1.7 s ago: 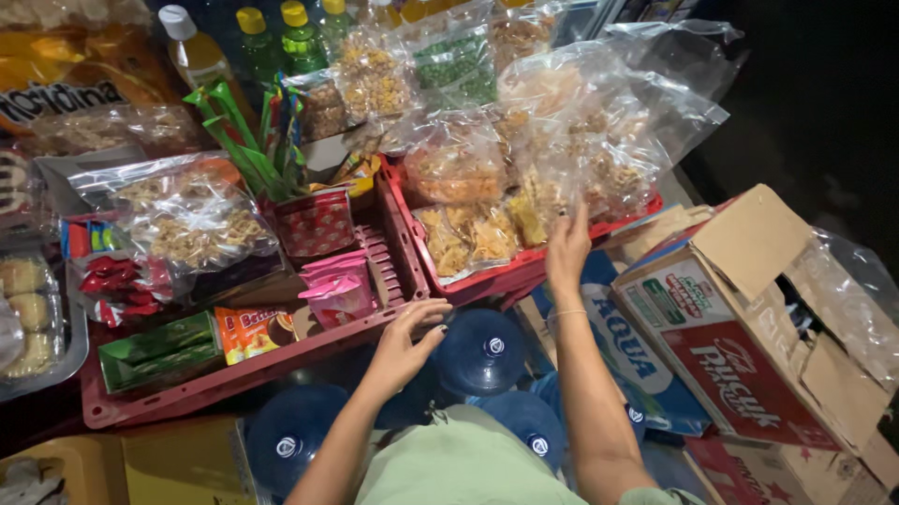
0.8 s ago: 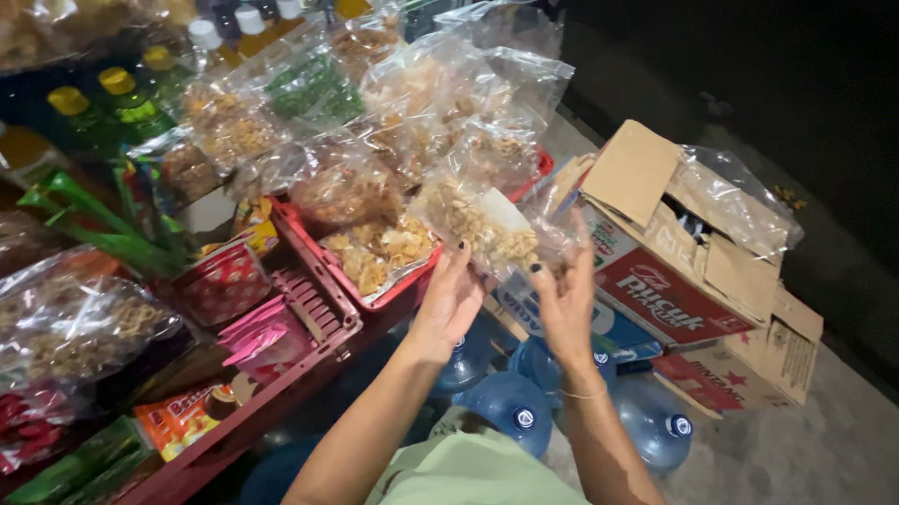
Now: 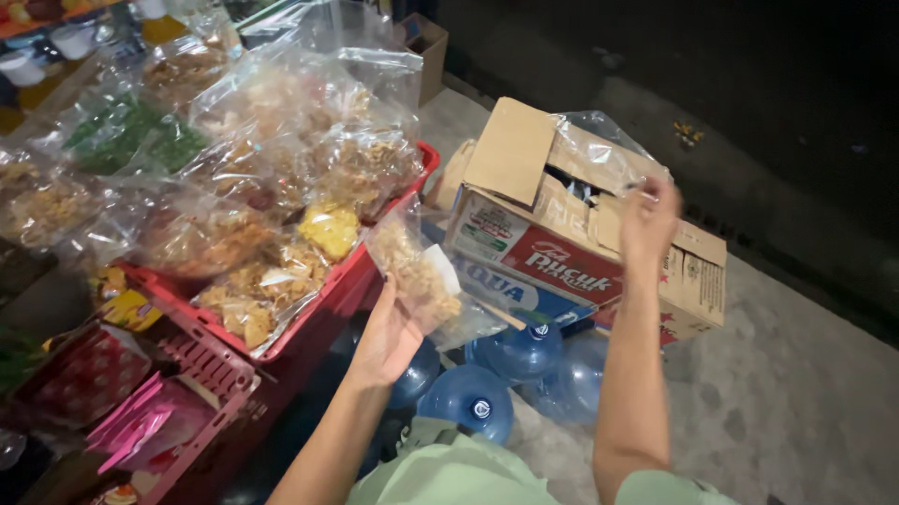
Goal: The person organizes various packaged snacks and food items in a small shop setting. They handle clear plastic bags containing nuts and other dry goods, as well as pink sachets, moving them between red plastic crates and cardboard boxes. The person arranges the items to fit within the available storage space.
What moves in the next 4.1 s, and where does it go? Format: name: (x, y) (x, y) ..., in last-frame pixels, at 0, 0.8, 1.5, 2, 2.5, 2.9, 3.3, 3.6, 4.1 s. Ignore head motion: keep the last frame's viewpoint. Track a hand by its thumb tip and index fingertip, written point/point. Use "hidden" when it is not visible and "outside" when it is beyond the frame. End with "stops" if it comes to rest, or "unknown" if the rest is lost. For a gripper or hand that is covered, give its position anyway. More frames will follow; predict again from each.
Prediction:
clear bag of nut packets with white label: (421, 278) (475, 291) (434, 309) (377, 288) (376, 302) (375, 305) (371, 311) (368, 337) (362, 349)
large plain clear plastic bag: (604, 151) (561, 204) (515, 248) (437, 200) (429, 196) (430, 198) (430, 206) (435, 238) (435, 248)
small packet of nuts: hidden hidden hidden hidden hidden (366, 317) (522, 236) (520, 214) (534, 164)
left hand: (389, 279)/(418, 268) (430, 278)/(461, 260) (384, 304)/(434, 270) (339, 296)/(366, 261) (341, 318)/(363, 277) (339, 319)/(361, 278) (318, 320)/(355, 280) (306, 344)/(360, 281) (302, 356)/(343, 282)
right hand: (637, 190)/(643, 181) (646, 242)/(634, 231) (596, 261)/(576, 239) (504, 287)/(487, 266) (382, 303)/(378, 278) (385, 303)/(379, 288) (571, 208)/(558, 210) (563, 172)/(559, 161) (588, 129)/(576, 125)

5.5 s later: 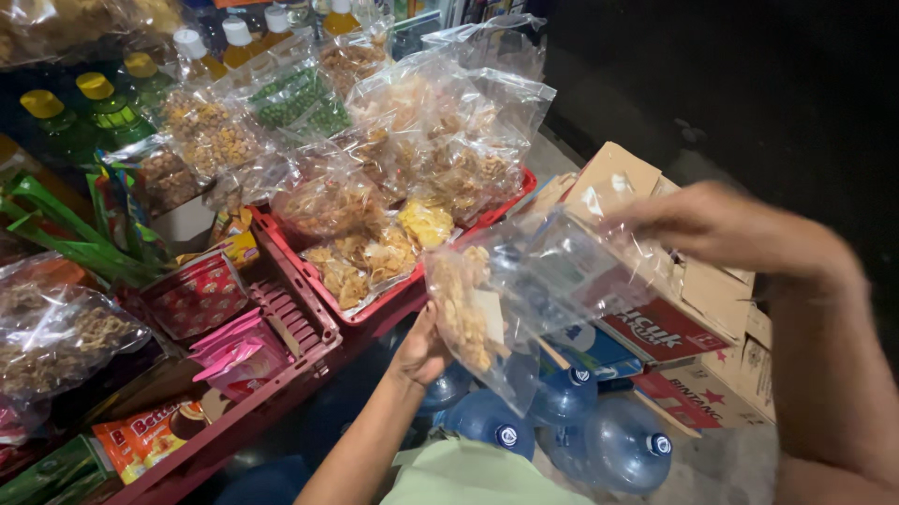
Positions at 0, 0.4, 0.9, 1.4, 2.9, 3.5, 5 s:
clear bag of nut packets with white label: (475, 320) (485, 288) (471, 293) (475, 308) (496, 333) (485, 292) (482, 303)
large plain clear plastic bag: (569, 267) (550, 207) (538, 208) (560, 239) (585, 287) (556, 229) (556, 220)
small packet of nuts: hidden (498, 306) (566, 265) (615, 245) (505, 274) hidden hidden
left hand: (429, 305)/(470, 289) (443, 288)/(468, 275) (432, 287)/(453, 270) (432, 298)/(466, 272) (459, 318)/(473, 311) (443, 287)/(459, 283) (435, 288)/(463, 266)
right hand: (641, 239)/(596, 219) (525, 304)/(523, 289) (634, 257)/(621, 256) (670, 239)/(650, 222) (581, 329)/(531, 307) (681, 202)/(663, 181) (858, 131)/(848, 115)

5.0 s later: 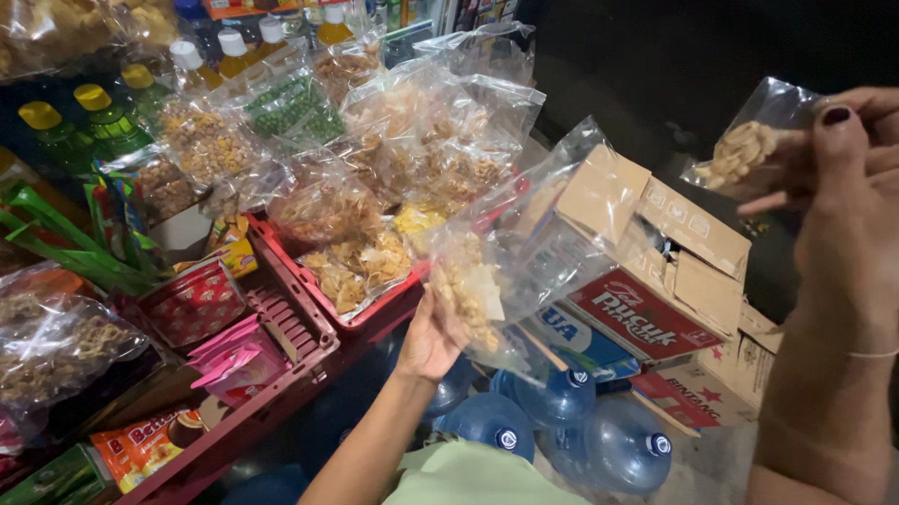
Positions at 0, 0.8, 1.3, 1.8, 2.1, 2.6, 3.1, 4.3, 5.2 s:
clear bag of nut packets with white label: (475, 302) (482, 331) (491, 338) (491, 344) (495, 346) (502, 343) (503, 348) (513, 342) (512, 304)
large plain clear plastic bag: (545, 217) (565, 279) (574, 303) (588, 305) (589, 304) (593, 306) (601, 309) (608, 289) (573, 216)
small packet of nuts: (747, 143) (610, 291) (578, 329) (574, 327) (558, 325) (557, 344) (552, 343) hidden hidden
left hand: (428, 288)/(455, 265) (439, 301)/(471, 285) (452, 307)/(485, 300) (452, 309)/(486, 301) (461, 308)/(495, 298) (468, 304)/(502, 293) (469, 305)/(504, 294) (480, 298)/(512, 288) (481, 283)/(503, 268)
right hand: (828, 119)/(817, 104) (631, 290)/(586, 264) (580, 320)/(528, 308) (571, 333)/(525, 317) (576, 324)/(530, 301) (567, 339)/(547, 331) (568, 328)/(537, 319) (616, 302)/(567, 280) (547, 323)/(552, 285)

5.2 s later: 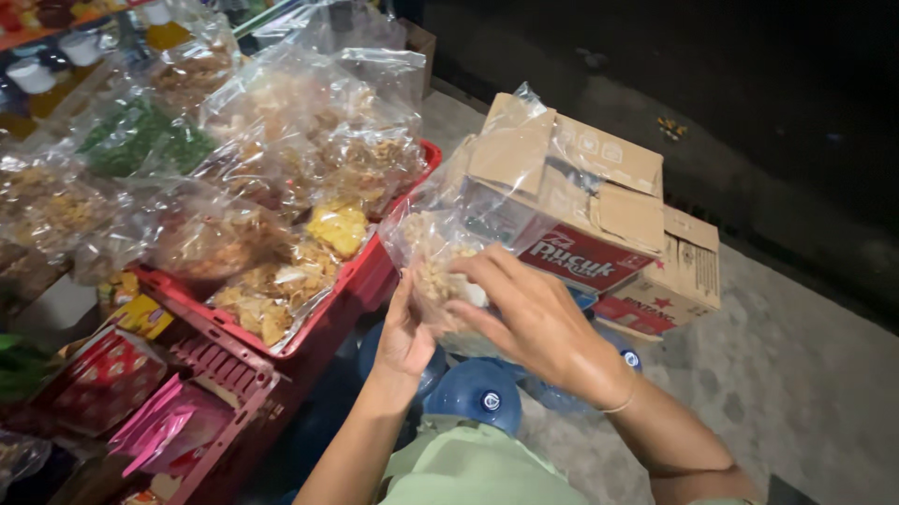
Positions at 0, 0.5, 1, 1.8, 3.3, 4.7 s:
clear bag of nut packets with white label: (442, 288) (447, 284) (447, 292) (450, 337) (458, 342) (429, 320)
large plain clear plastic bag: (478, 182) (485, 178) (486, 176) (510, 242) (513, 236) (440, 174)
small packet of nuts: hidden (466, 280) (541, 238) (556, 235) (469, 237) (400, 207)
left hand: (404, 277)/(425, 254) (407, 278)/(430, 258) (401, 274)/(429, 254) (405, 298)/(440, 280) (412, 307)/(445, 288) (367, 299)/(392, 268)
right hand: (460, 312)/(455, 271) (474, 286)/(474, 271) (576, 233)/(574, 213) (580, 238)/(539, 214) (555, 180)/(524, 179) (592, 83)/(592, 75)

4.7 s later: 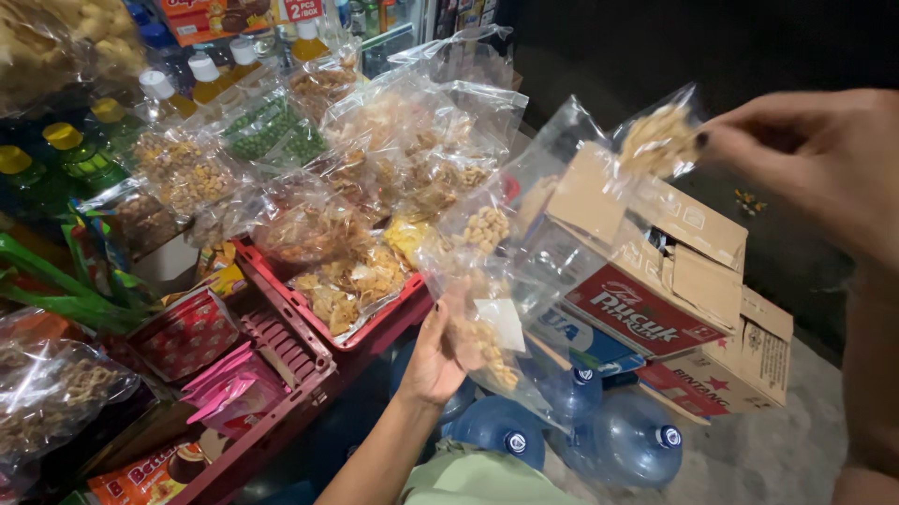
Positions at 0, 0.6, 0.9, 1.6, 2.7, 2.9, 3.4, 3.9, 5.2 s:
clear bag of nut packets with white label: (492, 339) (505, 357) (504, 357) (492, 331) (521, 326) (517, 319) (486, 333) (504, 363) (521, 356)
large plain clear plastic bag: (531, 203) (558, 238) (556, 237) (523, 198) (550, 176) (549, 177) (530, 190) (553, 239) (594, 225)
small packet of nuts: (657, 140) (530, 249) (529, 247) (505, 230) hidden hidden (504, 245) hidden hidden
small packet of nuts: hidden hidden hidden hidden (516, 263) (512, 257) (721, 90) (563, 284) hidden
left hand: (439, 306)/(465, 282) (456, 317)/(488, 290) (455, 316)/(487, 290) (438, 296)/(470, 268) (439, 298)/(471, 264) (437, 298)/(473, 263) (423, 294)/(456, 265) (441, 309)/(483, 287) (461, 304)/(494, 277)
right hand: (714, 146)/(713, 138) (574, 235)/(547, 229) (579, 234)/(567, 242) (658, 174)/(647, 165) (541, 283)/(533, 272) (530, 272)/(526, 260) (756, 111)/(746, 116) (598, 253)/(589, 268) (623, 401)/(596, 362)

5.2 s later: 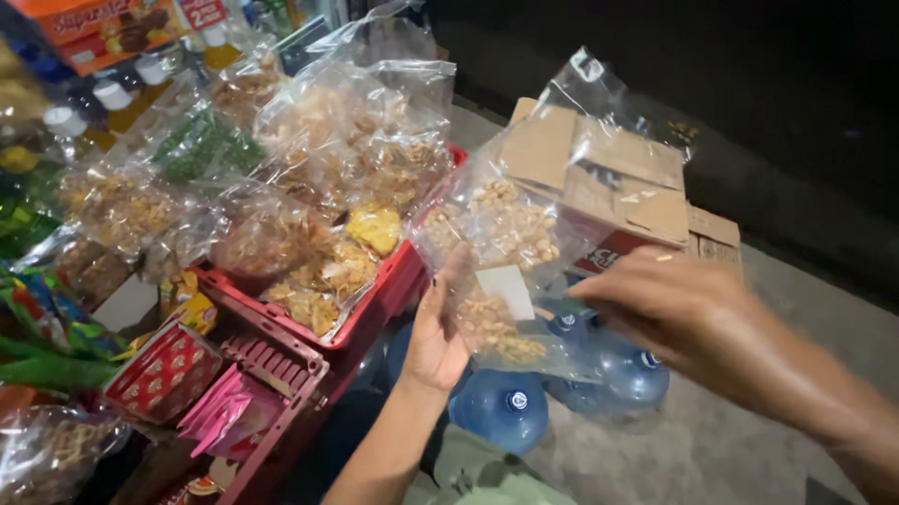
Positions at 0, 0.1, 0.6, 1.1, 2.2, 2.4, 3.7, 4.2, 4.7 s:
clear bag of nut packets with white label: (506, 316) (517, 324) (598, 354) (681, 338) (652, 316) (638, 321) (646, 333) (628, 283) (653, 254)
large plain clear plastic bag: (548, 175) (576, 178) (664, 215) (740, 195) (725, 226) (731, 231) (725, 254) (682, 186) (704, 155)
small packet of nuts: hidden hidden hidden (759, 311) outside (831, 215) (692, 273) hidden hidden
left hand: (438, 279)/(464, 247) (451, 292)/(482, 261) (532, 310)/(564, 280) (610, 294)/(632, 268) (601, 254)/(631, 249) (599, 255)/(628, 257) (608, 273)/(634, 272) (582, 230)/(607, 223) (590, 212)/(615, 201)
right hand: (606, 328)/(575, 298) (588, 339)/(560, 307) (633, 359)/(642, 340) (798, 307)/(794, 303) outside (832, 192)/(832, 186) (751, 235)/(705, 214) (788, 209)/(764, 198) (705, 262)/(688, 256)

